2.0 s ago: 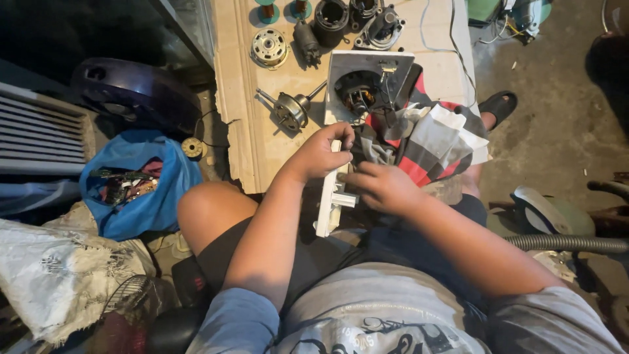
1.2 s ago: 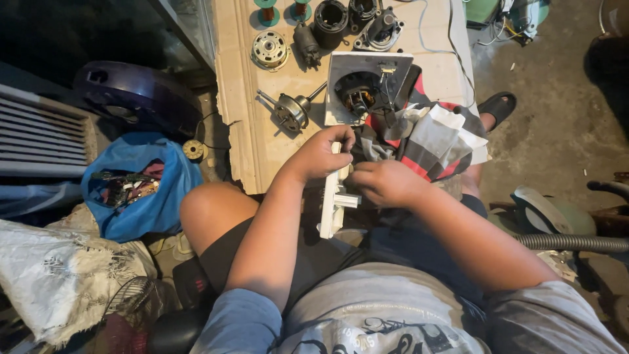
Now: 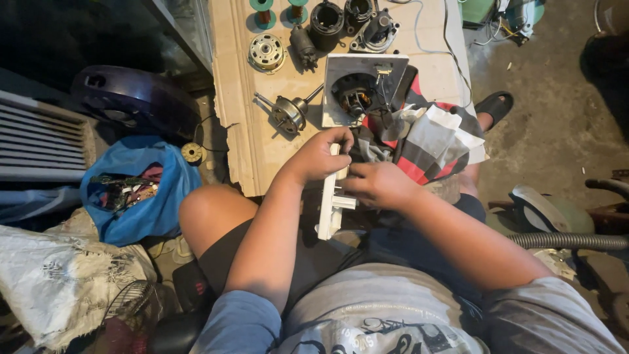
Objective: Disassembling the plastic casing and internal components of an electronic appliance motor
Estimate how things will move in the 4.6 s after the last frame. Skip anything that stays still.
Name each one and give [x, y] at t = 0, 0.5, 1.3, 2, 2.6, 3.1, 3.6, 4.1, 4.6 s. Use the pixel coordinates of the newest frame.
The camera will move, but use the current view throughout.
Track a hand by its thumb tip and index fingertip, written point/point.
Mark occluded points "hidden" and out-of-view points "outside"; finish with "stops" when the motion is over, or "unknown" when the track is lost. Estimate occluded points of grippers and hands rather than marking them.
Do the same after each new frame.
white plastic vented cover: [331, 195] [331, 195] [331, 196] [323, 177] [317, 188] [309, 187] [316, 192] [319, 192] [313, 191]
red, gray and white patterned cloth: [423, 145] [422, 146] [422, 145] [424, 139] [416, 141] [407, 151] [404, 154] [408, 153] [408, 151]
left hand: [347, 160]/[347, 151] [348, 161]/[346, 152] [348, 163]/[347, 153] [305, 136]/[306, 135] [278, 135]/[304, 116] [312, 131]/[325, 129] [330, 137]/[341, 139] [332, 137]/[343, 140] [320, 132]/[332, 135]
right hand: [352, 195]/[342, 187] [355, 197]/[343, 191] [352, 200]/[342, 195] [367, 171]/[368, 158] [351, 164]/[350, 172] [347, 177]/[343, 170] [339, 203]/[325, 192] [340, 202]/[330, 192] [346, 201]/[334, 197]

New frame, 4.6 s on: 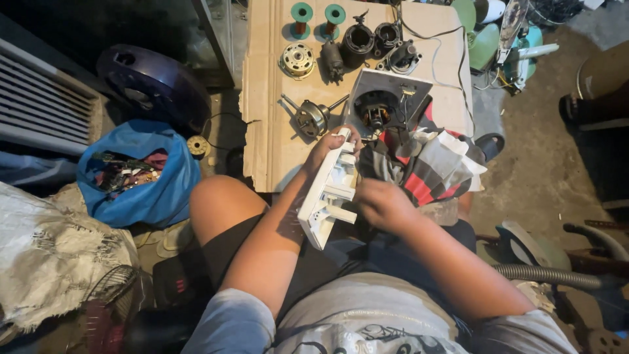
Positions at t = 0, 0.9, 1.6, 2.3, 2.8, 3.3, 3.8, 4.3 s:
right hand: [360, 205]/[350, 200] [354, 207]/[347, 197] [353, 203]/[345, 193] [357, 195]/[352, 188] [356, 197]/[349, 190] [357, 198]/[348, 193] [352, 199]/[343, 193] [343, 207]/[340, 207]

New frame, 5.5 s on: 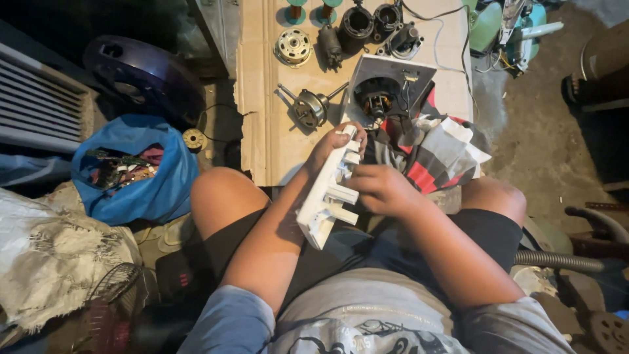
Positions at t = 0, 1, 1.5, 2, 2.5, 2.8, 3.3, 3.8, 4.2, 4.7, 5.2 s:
white plastic vented cover: [327, 190] [329, 178] [341, 162] [339, 187] [323, 181] [322, 183] [313, 176] [319, 179] [322, 177] [323, 178] [318, 165]
red, gray and white patterned cloth: [429, 155] [430, 154] [439, 150] [442, 152] [431, 154] [427, 156] stops
left hand: [351, 136]/[360, 139] [272, 122]/[326, 135] [327, 124]/[373, 111] [359, 130]/[377, 144] [343, 116]/[349, 142] [343, 121]/[348, 146] [323, 109]/[334, 135] [329, 117]/[338, 139] [326, 116]/[334, 136] [328, 119]/[337, 140] [285, 104]/[309, 125]
right hand: [359, 193]/[346, 189] [367, 161]/[363, 154] [378, 146]/[381, 133] [375, 160]/[376, 148] [369, 194]/[366, 183] [339, 195]/[331, 183] [339, 206]/[330, 195] [335, 196]/[325, 184] [340, 190]/[329, 182] [347, 185]/[337, 175] [359, 179]/[367, 144]

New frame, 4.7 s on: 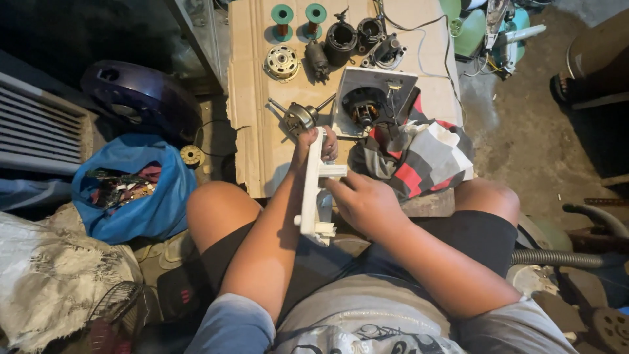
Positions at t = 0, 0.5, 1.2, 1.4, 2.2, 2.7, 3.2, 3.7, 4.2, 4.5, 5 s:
white plastic vented cover: [316, 188] [310, 175] [309, 177] [311, 176] [311, 183] [306, 182] [309, 195] [319, 189] [340, 146] [351, 143] [323, 138]
red, gray and white patterned cloth: [415, 160] [410, 162] [408, 165] [410, 164] [411, 165] [422, 150] [425, 157] [429, 155] [428, 155] [427, 155] [417, 159]
left hand: [318, 130]/[327, 150] [275, 119]/[298, 138] [270, 124]/[293, 138] [273, 125]/[294, 140] [295, 118]/[308, 143] [324, 125]/[344, 138] [329, 141]/[348, 151] [333, 158]/[347, 159] [347, 187]/[357, 171] [358, 202]/[339, 109] [328, 160]/[336, 129]
right hand: [338, 193]/[328, 184] [348, 187]/[354, 153] [295, 245]/[289, 205] [293, 263]/[283, 219] [325, 221]/[327, 211] [426, 144]/[433, 147] [336, 190]/[335, 167] [354, 176]/[348, 150] [353, 166]/[354, 150] [350, 185]/[348, 176] [344, 204]/[341, 195]

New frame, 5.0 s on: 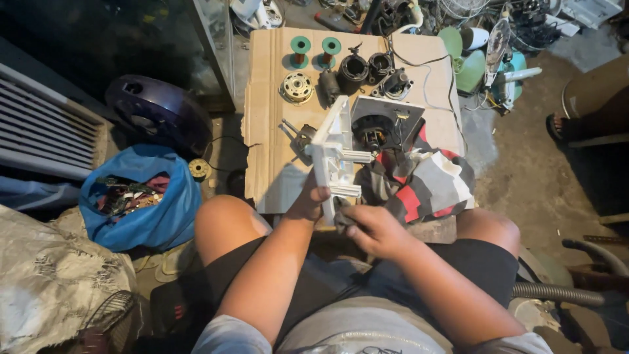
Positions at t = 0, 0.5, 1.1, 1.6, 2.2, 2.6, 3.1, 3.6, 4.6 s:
white plastic vented cover: [334, 162] [331, 161] [327, 162] [327, 164] [321, 158] [330, 156] [334, 173] [340, 177] [345, 178]
red, gray and white patterned cloth: [421, 187] [424, 182] [425, 181] [425, 186] [430, 181] [428, 180] [429, 181] [434, 186] [434, 185]
left hand: [338, 183]/[346, 155] [311, 165]/[323, 149] [296, 174]/[314, 163] [293, 176]/[316, 169] [314, 154]/[351, 153] [320, 150]/[368, 153] [322, 149]/[359, 155] [327, 149]/[362, 159] [332, 155]/[368, 167]
right hand: [349, 227]/[346, 217] [350, 224]/[346, 208] [357, 209]/[354, 193] [348, 230]/[338, 215] [365, 203]/[356, 184] [382, 200]/[374, 183] [366, 202]/[363, 191] [378, 191]/[373, 170] [365, 223]/[370, 209]

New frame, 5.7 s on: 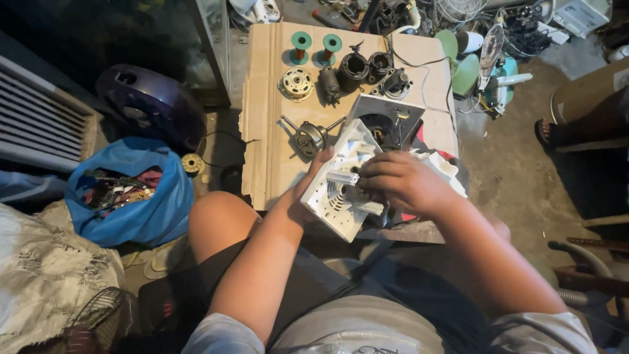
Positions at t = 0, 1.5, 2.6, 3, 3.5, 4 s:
white plastic vented cover: [342, 182] [344, 193] [345, 196] [347, 195] [344, 188] [350, 183]
red, gray and white patterned cloth: [432, 177] [430, 177] [429, 179] [430, 179] [413, 188] [407, 185]
left hand: [334, 149]/[370, 168] [337, 152]/[372, 173] [343, 153]/[374, 182] [344, 156]/[370, 181] [334, 151]/[359, 178] [358, 154]/[370, 189]
right hand: [381, 191]/[361, 186] [363, 202]/[364, 196] [358, 205]/[357, 198] [365, 206]/[361, 202] [443, 159]/[445, 158] [419, 165]/[420, 172]

